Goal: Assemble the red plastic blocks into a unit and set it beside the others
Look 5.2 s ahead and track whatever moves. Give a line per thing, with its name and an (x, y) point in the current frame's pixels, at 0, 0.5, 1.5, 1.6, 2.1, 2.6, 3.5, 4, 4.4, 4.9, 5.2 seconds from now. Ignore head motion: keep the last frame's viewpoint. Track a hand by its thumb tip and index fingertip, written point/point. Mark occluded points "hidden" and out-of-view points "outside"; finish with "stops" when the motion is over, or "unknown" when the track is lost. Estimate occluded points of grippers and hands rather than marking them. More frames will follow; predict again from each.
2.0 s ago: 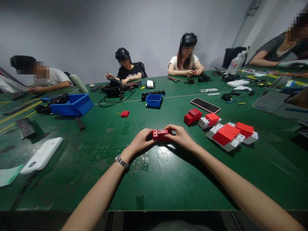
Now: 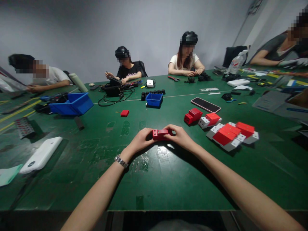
left hand: (158, 140)/(157, 133) (158, 141)/(157, 133) (158, 140)/(157, 133) (158, 141)/(157, 134) (157, 141)/(157, 133) (157, 141)/(157, 133) (143, 131)/(144, 131) (128, 126)/(130, 126) (124, 119)/(125, 122) (125, 118)/(123, 114) (124, 119)/(124, 116)
right hand: (164, 135)/(163, 133) (164, 135)/(163, 132) (163, 137)/(162, 132) (164, 137)/(162, 132) (170, 127)/(165, 127) stops

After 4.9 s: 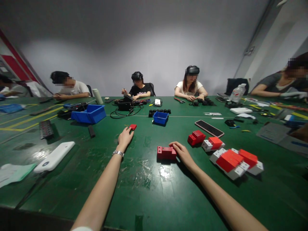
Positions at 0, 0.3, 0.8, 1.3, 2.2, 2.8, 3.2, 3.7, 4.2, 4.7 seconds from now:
right hand: (173, 144)/(170, 147) (173, 144)/(169, 147) (173, 145)/(170, 147) (173, 145)/(170, 146) (173, 145)/(169, 146) (173, 145)/(169, 146) (173, 146)/(169, 147) (169, 152)/(168, 150) stops

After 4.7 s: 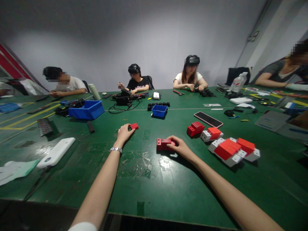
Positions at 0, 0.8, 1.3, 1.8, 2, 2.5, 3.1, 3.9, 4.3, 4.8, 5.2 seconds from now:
small flat red plastic block: (134, 126) (136, 128) (137, 128) (139, 129) (139, 129) (140, 129) (141, 129) stops
left hand: (135, 129)/(132, 126) (136, 131)/(133, 128) (137, 131)/(135, 128) (140, 134)/(137, 128) (140, 133)/(137, 128) (141, 134)/(138, 129) stops

